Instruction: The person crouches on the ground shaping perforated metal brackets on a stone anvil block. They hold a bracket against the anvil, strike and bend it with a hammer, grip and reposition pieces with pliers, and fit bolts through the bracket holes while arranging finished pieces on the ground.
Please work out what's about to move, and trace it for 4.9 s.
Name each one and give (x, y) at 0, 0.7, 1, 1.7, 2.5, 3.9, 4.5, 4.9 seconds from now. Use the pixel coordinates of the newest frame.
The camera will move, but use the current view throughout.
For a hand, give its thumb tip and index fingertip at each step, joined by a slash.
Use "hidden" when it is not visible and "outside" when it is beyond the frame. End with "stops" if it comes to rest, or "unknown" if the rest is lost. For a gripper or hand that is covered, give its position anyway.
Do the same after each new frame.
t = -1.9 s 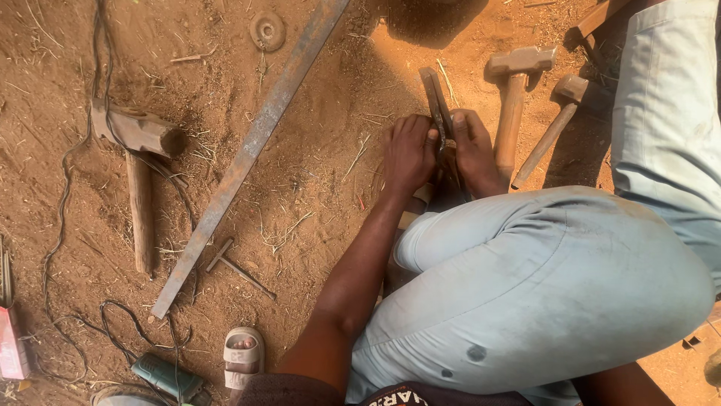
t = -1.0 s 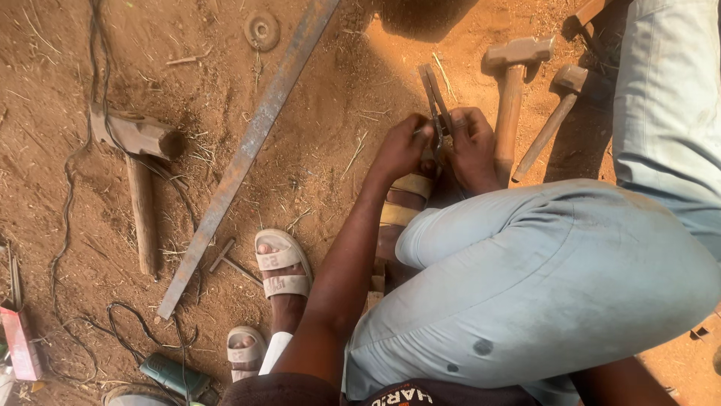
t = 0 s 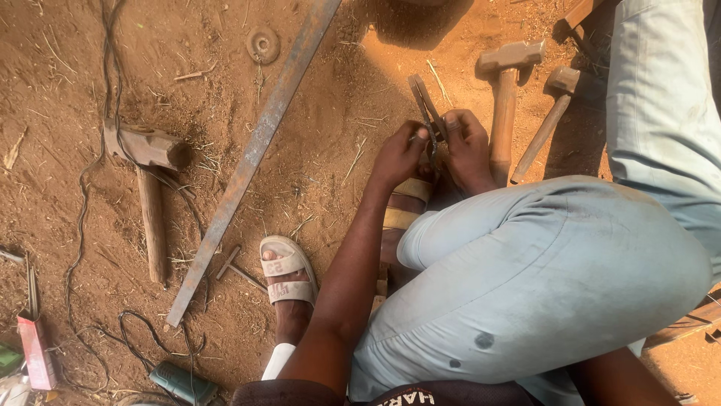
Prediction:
bent perforated metal bracket, dark: (426, 118) (426, 118) (426, 118) (425, 119) (453, 95) (413, 85) (399, 123) (393, 127)
bent perforated metal bracket: (436, 116) (436, 118) (436, 118) (436, 119) (467, 92) (433, 85) (421, 123) (419, 125)
steel bolt: (421, 135) hidden hidden (421, 138) hidden (406, 97) (408, 156) (409, 156)
left hand: (428, 137)/(421, 131) (422, 133)/(424, 136) (424, 132)/(423, 133) (432, 147)/(419, 130) (433, 89)/(431, 109) (409, 111)/(399, 101) (404, 149)/(404, 152) (398, 149)/(402, 147)
right hand: (450, 116)/(442, 122) (450, 116)/(442, 123) (451, 117)/(443, 123) (452, 117)/(443, 122) (476, 93)/(470, 99) (449, 71)/(434, 85) (417, 142)/(416, 140) (414, 154)/(411, 147)

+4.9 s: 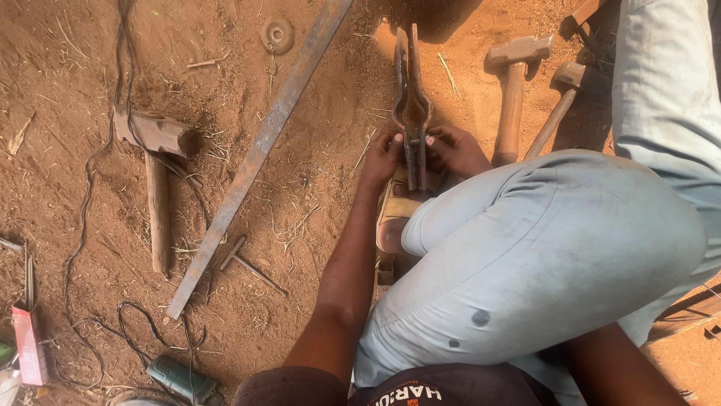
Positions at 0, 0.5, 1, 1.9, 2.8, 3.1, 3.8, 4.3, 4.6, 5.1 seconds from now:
left hand: (403, 134)/(407, 133) (399, 131)/(404, 131) (396, 129)/(401, 131) (394, 131)/(397, 137) (375, 130)/(390, 138) (368, 130)/(387, 149) (357, 131)/(370, 149) (355, 134)/(368, 141) (363, 123)/(372, 135) (364, 139)/(380, 156)
right hand: (420, 135)/(417, 130) (422, 119)/(419, 138) (425, 127)/(425, 128) (418, 138)/(415, 128) stops

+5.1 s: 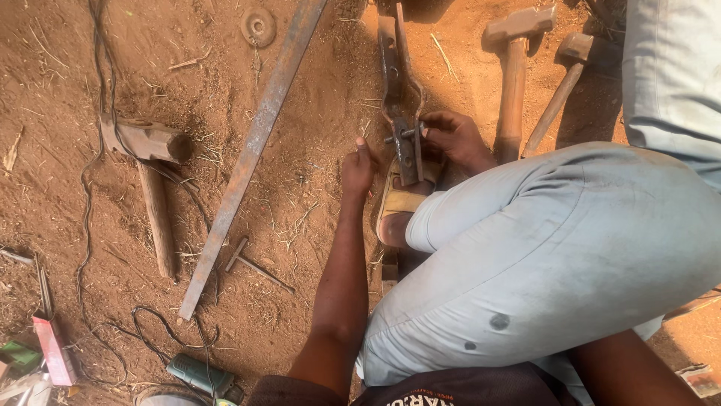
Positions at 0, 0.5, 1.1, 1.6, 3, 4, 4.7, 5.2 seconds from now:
bent perforated metal bracket, dark: (391, 99) (389, 102) (385, 98) (386, 95) (402, 108) (409, 93) (413, 93) (413, 98)
bent perforated metal bracket: (418, 92) (407, 97) (400, 95) (401, 92) (427, 113) (428, 82) (441, 106) (444, 109)
steel bolt: (406, 134) (407, 136) (408, 130) (428, 100) (471, 100) stops
left hand: (362, 133)/(380, 149) (419, 148)/(386, 122) (395, 144)/(382, 130) (392, 144)/(384, 129) (408, 135)/(402, 122) (398, 87)/(411, 35) (406, 147)/(399, 109) (420, 146)/(409, 114)
right hand: (422, 130)/(418, 117) (410, 135)/(415, 126) (412, 134)/(417, 123) (435, 86)/(437, 86) (419, 71)/(401, 78) (420, 53)/(383, 63) (461, 40)/(406, 60) (473, 40)/(419, 69)

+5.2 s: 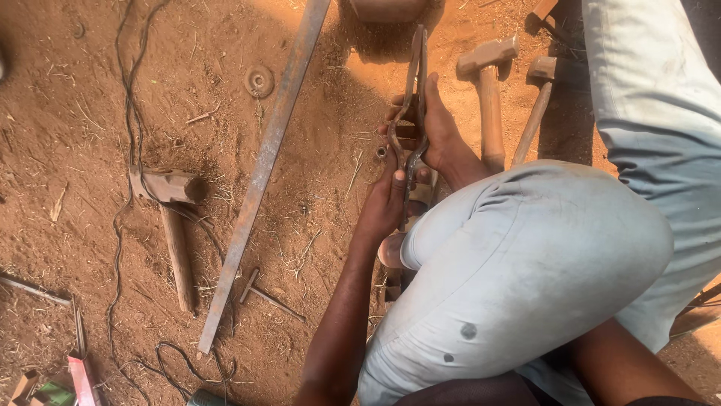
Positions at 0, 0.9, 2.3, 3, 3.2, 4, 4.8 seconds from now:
bent perforated metal bracket, dark: (393, 129) (405, 125) (406, 131) (398, 131) (379, 132) (318, 174) (318, 174)
bent perforated metal bracket: (422, 135) (433, 136) (434, 134) (410, 141) (400, 166) (432, 107) (410, 28)
long flat metal strip: (264, 164) (264, 164) (264, 164) (264, 164) (264, 164) (264, 164) (244, 106)
left hand: (402, 171)/(391, 143) (415, 190)/(403, 152) (421, 197)/(419, 180) (403, 198)/(376, 175) (391, 193)/(372, 176) (389, 157)/(364, 139) (301, 57)/(270, 37)
right hand: (442, 73)/(397, 102) (432, 71)/(416, 92) (448, 84)/(419, 99) (425, 96)/(391, 116) (411, 95)/(375, 115) (405, 130)/(401, 119) (402, 28)/(393, 35)

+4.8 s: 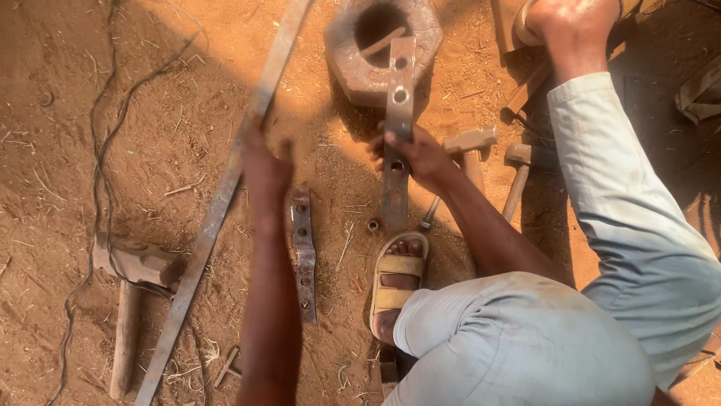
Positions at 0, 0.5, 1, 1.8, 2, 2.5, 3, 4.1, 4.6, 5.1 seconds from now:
bent perforated metal bracket: (398, 131) (384, 60) (386, 51) (384, 57) (386, 48) (381, 51) (386, 51) (388, 46) (388, 44) (388, 93)
medium wooden-handled hammer: (473, 171) (474, 173) (455, 123) (421, 35) outside outside outside (467, 139) (470, 168) (466, 179)
long flat metal strip: (229, 184) (219, 207) stops
left hand: (291, 145)/(261, 127) (376, 125)/(381, 128) (379, 108)/(384, 125) (378, 103)/(387, 126) (382, 97)/(381, 119) (383, 101)/(379, 121) (384, 109)/(391, 129) (386, 101)/(399, 112) (383, 93)/(397, 114) (390, 164)/(380, 164)
right hand: (393, 133)/(382, 133) outside unknown

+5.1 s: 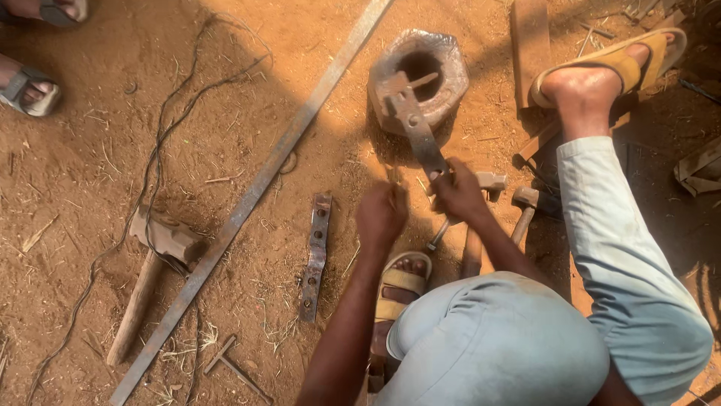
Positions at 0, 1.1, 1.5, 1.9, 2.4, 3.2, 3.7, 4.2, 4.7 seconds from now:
bent perforated metal bracket: (416, 129) (413, 109) (416, 101) (416, 101) (419, 96) (420, 93) (419, 89) (427, 90) (421, 85)
medium wooden-handled hammer: (475, 214) (478, 209) (482, 148) (450, 90) (589, 32) (570, 38) (613, 23) (466, 52) (457, 78)
left hand: (408, 189)/(399, 188) (412, 151)/(418, 163) (406, 138)/(416, 156) (405, 133)/(419, 155) (409, 133)/(419, 154) (413, 129)/(424, 151) (417, 123)/(427, 144) stops
right hand: (433, 171)/(438, 166) (625, 23)/(609, 17) (474, 159)/(477, 161) (449, 118)/(466, 116) (570, 18)/(569, 24) (516, 43)/(522, 53) outside (485, 106)/(493, 103) (469, 112)/(485, 101)

